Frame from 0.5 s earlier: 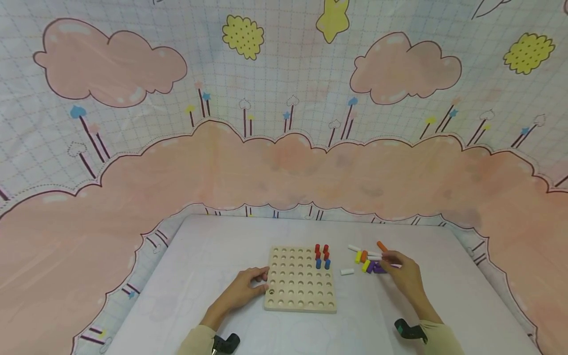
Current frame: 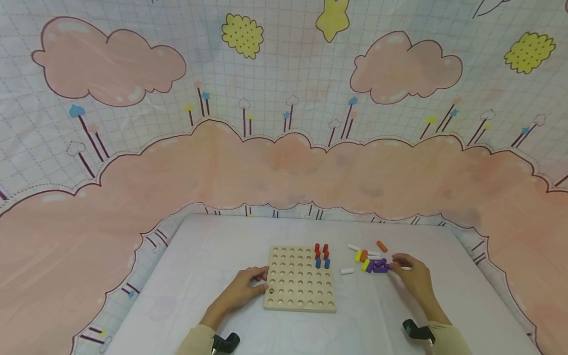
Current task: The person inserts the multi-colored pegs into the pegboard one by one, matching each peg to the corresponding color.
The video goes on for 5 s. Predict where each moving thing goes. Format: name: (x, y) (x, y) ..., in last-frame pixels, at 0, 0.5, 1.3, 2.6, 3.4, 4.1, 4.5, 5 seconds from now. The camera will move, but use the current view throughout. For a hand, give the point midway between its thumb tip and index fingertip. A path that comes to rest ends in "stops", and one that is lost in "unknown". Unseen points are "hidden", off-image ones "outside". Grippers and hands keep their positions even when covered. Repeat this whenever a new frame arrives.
purple peg: (390, 266) (390, 266) (394, 265) (392, 259) (377, 258) (365, 258) (359, 259) (349, 260)
right hand: (386, 260) (388, 262) (384, 267) (384, 260) (370, 259) (359, 259) (352, 260) (342, 263)

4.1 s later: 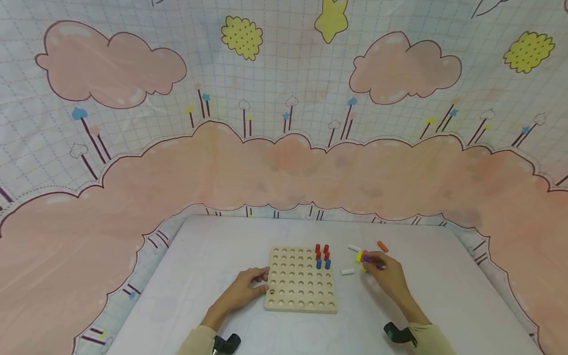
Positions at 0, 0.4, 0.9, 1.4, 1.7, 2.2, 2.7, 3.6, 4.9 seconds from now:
purple peg: (366, 258) (359, 260) (349, 261) (340, 263) (335, 264) (327, 267) (323, 268) stops
right hand: (359, 260) (353, 261) (342, 263) (333, 266) (328, 267) (320, 270) (315, 271) (314, 272) (327, 261)

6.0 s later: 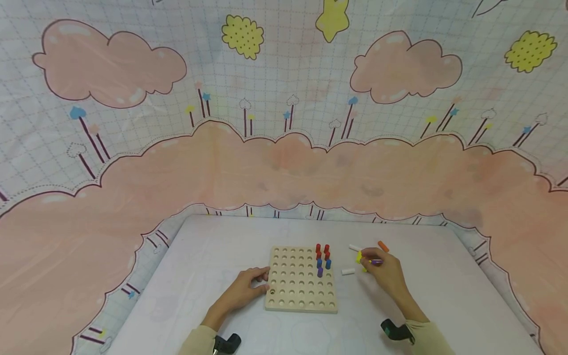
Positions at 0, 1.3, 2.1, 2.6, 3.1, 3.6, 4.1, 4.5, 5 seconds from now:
purple peg: (381, 271) (381, 271) (381, 270) (382, 272) (382, 267) (378, 264) (373, 263) (366, 262) (358, 263)
right hand: (356, 256) (377, 263) (376, 272) (375, 274) (375, 270) (371, 265) (366, 263) (359, 264) (351, 265)

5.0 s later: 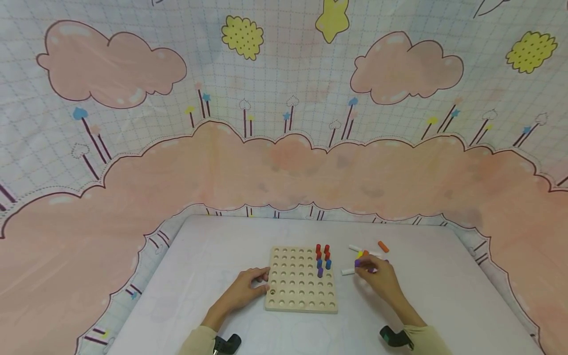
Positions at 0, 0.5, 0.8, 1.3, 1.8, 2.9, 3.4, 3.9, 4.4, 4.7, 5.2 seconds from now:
purple peg: (358, 263) (350, 264) (343, 264) (336, 267) (332, 268) (330, 270) stops
right hand: (351, 266) (343, 266) (335, 267) (328, 270) (325, 272) (323, 273) (323, 274) (331, 268) (343, 262) (349, 260) (360, 260)

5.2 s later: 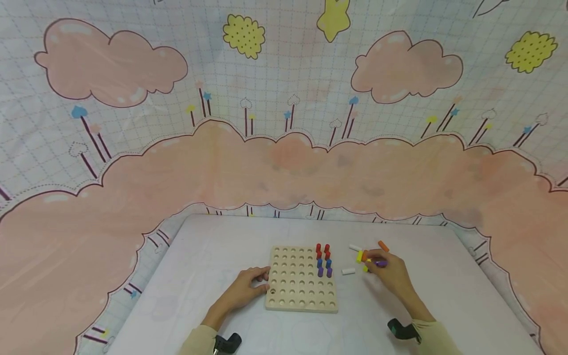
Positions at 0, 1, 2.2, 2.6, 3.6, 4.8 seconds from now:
right hand: (361, 259) (377, 261) (377, 264) (378, 264) (377, 270) (373, 261)

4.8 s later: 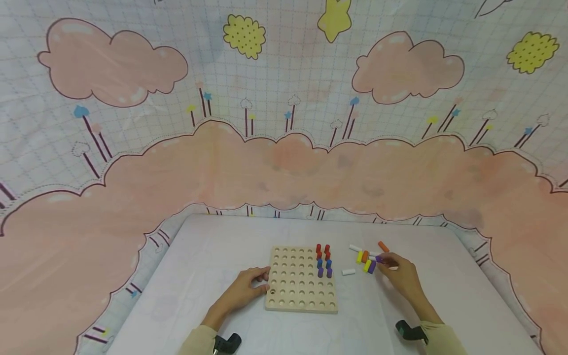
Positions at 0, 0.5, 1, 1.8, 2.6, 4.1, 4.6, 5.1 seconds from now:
purple peg: (380, 259) (371, 259) (361, 261) (348, 265) (331, 275) (322, 278) stops
right hand: (373, 260) (365, 260) (354, 263) (340, 267) (324, 277) (315, 280) (316, 280) (331, 269)

